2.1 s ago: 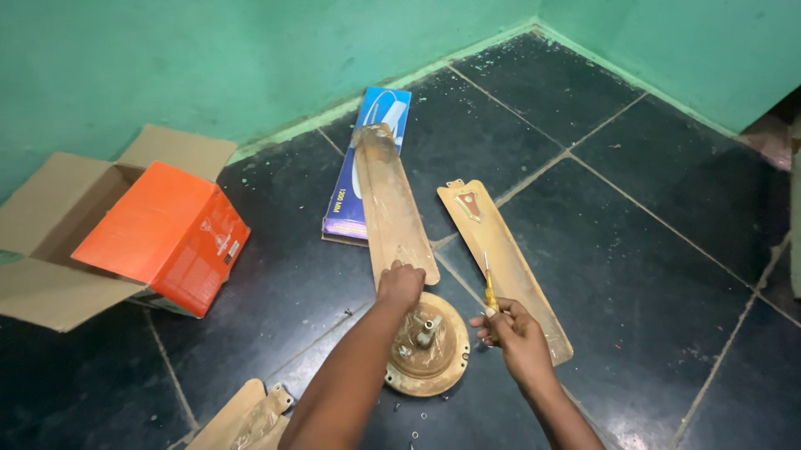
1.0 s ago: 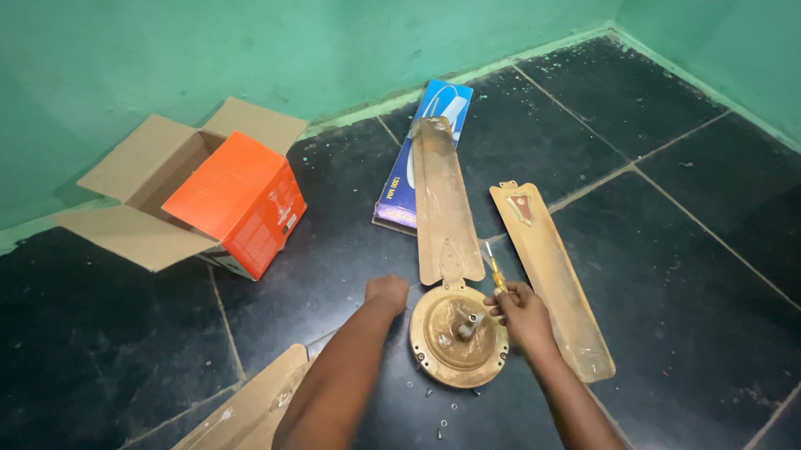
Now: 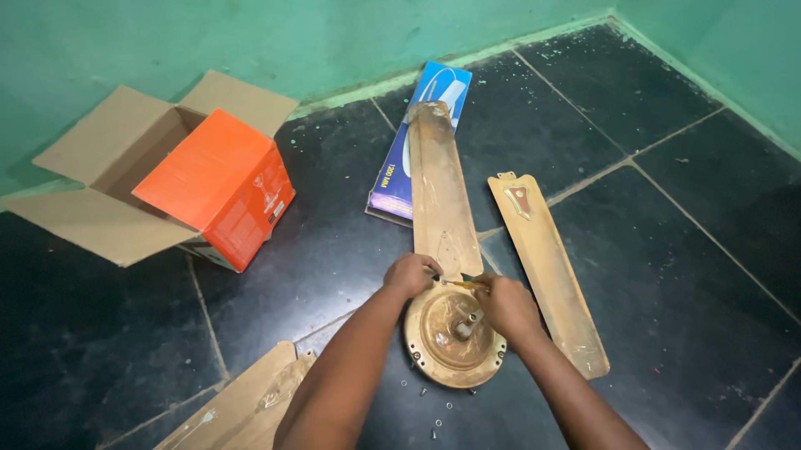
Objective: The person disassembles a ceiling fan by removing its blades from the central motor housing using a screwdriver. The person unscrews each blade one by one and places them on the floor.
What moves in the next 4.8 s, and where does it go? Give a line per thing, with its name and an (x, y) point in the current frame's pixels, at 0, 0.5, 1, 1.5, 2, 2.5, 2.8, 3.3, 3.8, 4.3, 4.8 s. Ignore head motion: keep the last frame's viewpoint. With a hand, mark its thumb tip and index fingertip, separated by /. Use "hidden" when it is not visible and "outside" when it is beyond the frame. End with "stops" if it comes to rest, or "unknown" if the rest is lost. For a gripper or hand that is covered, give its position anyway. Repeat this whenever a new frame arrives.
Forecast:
yellow-handled screwdriver: (473, 286) (470, 284) (472, 289) (458, 280) (454, 277) (452, 277) (450, 282) (456, 286) (448, 295) (459, 287) (461, 274)
left hand: (431, 287)/(439, 274) (433, 289)/(442, 277) (433, 289)/(444, 278) (434, 291)/(443, 279) (431, 280)/(442, 272) (420, 265)/(428, 259) (407, 269)/(413, 260) (418, 286)/(429, 274) (439, 287)/(458, 258) (443, 285)/(454, 260) (446, 283)/(453, 269)
right hand: (475, 291)/(478, 281) (476, 289)/(476, 282) (479, 296)/(478, 286) (469, 283)/(465, 280) (468, 275)/(459, 272) (465, 278)/(461, 277) (464, 282)/(461, 279) (469, 293)/(466, 291) (462, 303)/(465, 295) (468, 291)/(460, 281) (459, 268)/(462, 260)

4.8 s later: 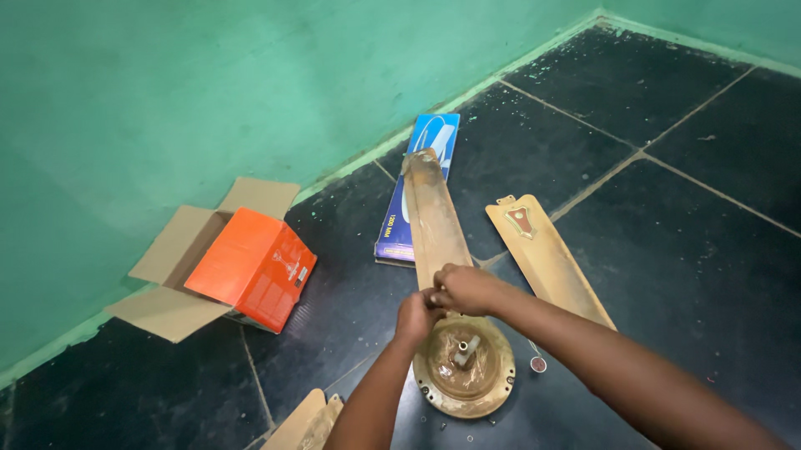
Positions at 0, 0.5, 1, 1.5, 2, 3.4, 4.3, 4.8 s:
right hand: (435, 299)/(441, 290) (454, 302)/(461, 294) (445, 303)/(436, 299) (446, 313)/(438, 313) (434, 303)/(452, 293) (451, 318)/(438, 298) (444, 307)/(447, 307) (439, 305)/(444, 288)

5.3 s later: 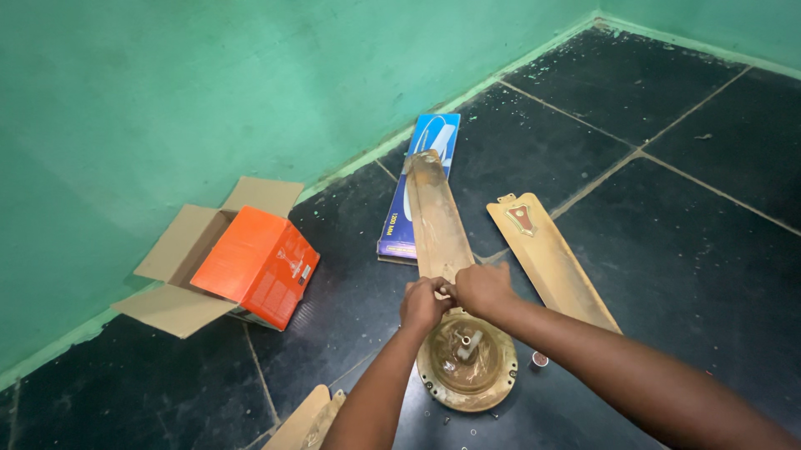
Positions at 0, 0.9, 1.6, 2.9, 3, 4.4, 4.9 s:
yellow-handled screwdriver: (451, 291) (446, 306) (451, 299) (470, 285) (468, 286) (452, 294) (451, 293)
left hand: (455, 305)/(449, 293) (439, 311)/(434, 288) (450, 312)/(446, 296) (439, 343)/(430, 306) (442, 352)/(436, 313) (452, 313)/(451, 289) (451, 307)/(449, 293)
right hand: (447, 292)/(469, 295) (450, 296)/(445, 296) (445, 309)/(457, 293) (482, 275)/(481, 272) (478, 278)/(480, 275) (460, 293)/(444, 294) (450, 304)/(457, 294)

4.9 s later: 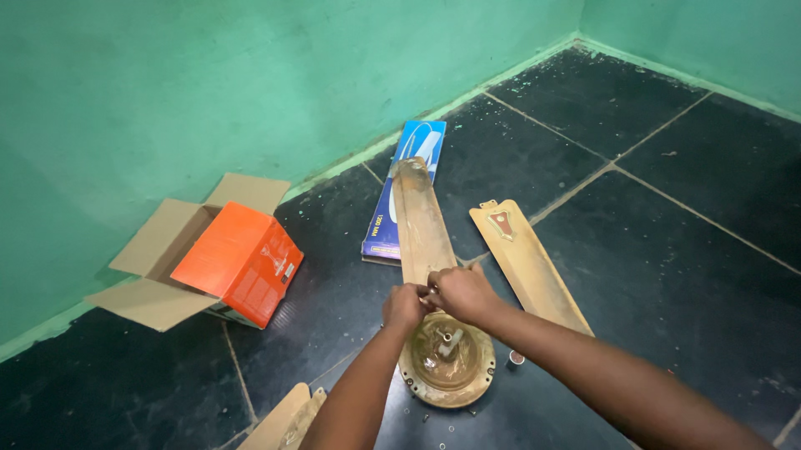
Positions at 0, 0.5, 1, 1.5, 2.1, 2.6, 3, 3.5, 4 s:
right hand: (431, 303)/(438, 294) (437, 291)/(428, 292) (431, 292)/(435, 277) (438, 292)/(432, 289) (435, 292)/(437, 290) (432, 300)/(431, 291) (429, 289)/(427, 289) (434, 295)/(439, 287) (430, 295)/(425, 296)

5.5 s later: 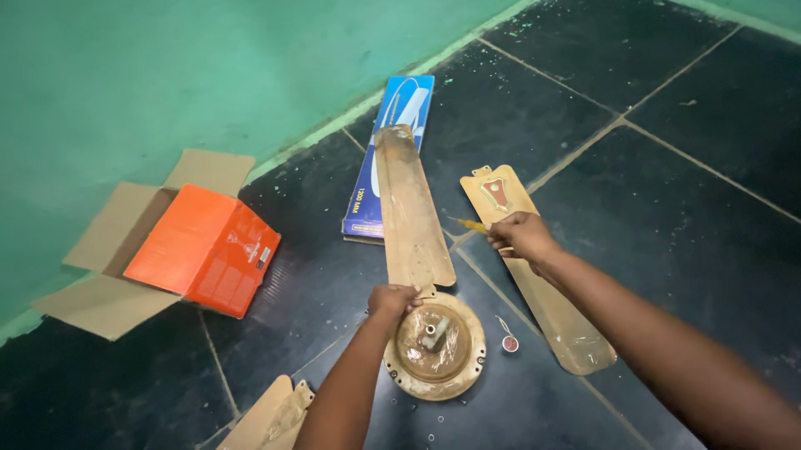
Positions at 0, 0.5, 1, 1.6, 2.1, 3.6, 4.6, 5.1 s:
yellow-handled screwdriver: (474, 226) (477, 227) (497, 187) (498, 160) (426, 226) (729, 139) (649, 221) (626, 224)
dusty beige fan blade: (408, 210) (409, 209) (396, 211) (367, 247) (353, 258) (693, 19) (588, 98) (597, 165)
left hand: (418, 290)/(416, 294) (412, 285)/(411, 289) (386, 269)/(387, 276) (342, 293)/(340, 303) (336, 309)/(335, 318) (554, 234)/(559, 245) (568, 290)/(575, 287) (460, 288)/(456, 283)
right hand: (489, 228)/(495, 232) (497, 232)/(492, 232) (504, 200)/(493, 204) (461, 169)/(479, 186) (412, 238)/(412, 248) (692, 138)/(699, 128) (633, 221)/(637, 210) (629, 234)/(622, 218)

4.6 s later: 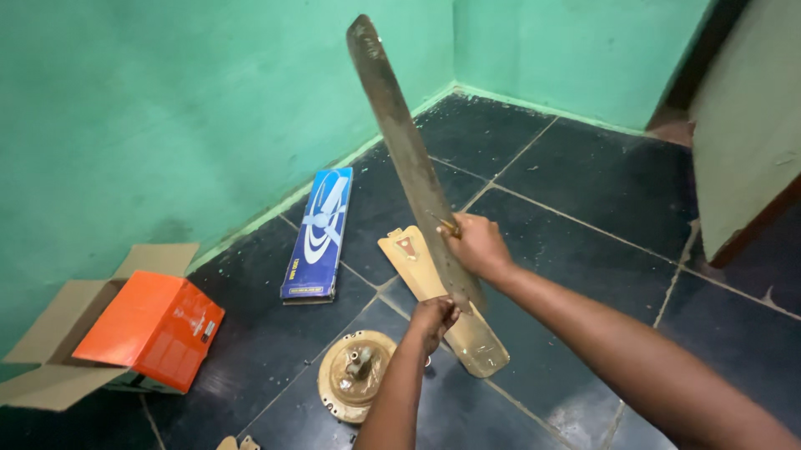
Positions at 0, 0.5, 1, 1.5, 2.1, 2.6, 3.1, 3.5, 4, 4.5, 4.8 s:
yellow-handled screwdriver: (452, 229) (452, 237) (425, 234) (418, 247) (410, 271) (412, 280) (408, 291) (410, 292) (422, 270) (486, 267) (499, 267)
dusty beige fan blade: (412, 164) (424, 200) (403, 190) (414, 235) (412, 255) (413, 263) stops
left hand: (450, 304)/(455, 301) (370, 316)/(368, 315) (297, 352)/(302, 347) (290, 364)/(296, 359) (290, 365)/(299, 359) (301, 349)/(295, 347) (311, 341)/(312, 336) (311, 340)/(313, 335) (328, 318)/(328, 317) (381, 329)/(380, 319) (374, 339)/(371, 333)
right hand: (441, 229)/(446, 224) (452, 242)/(451, 235) (416, 240)/(424, 234) (400, 249)/(404, 257) (394, 270)/(397, 276) (396, 279)/(397, 289) (393, 290)/(391, 296) (397, 299)/(395, 305) (416, 283)/(417, 282) (484, 277)/(487, 279) (508, 277)/(511, 278)

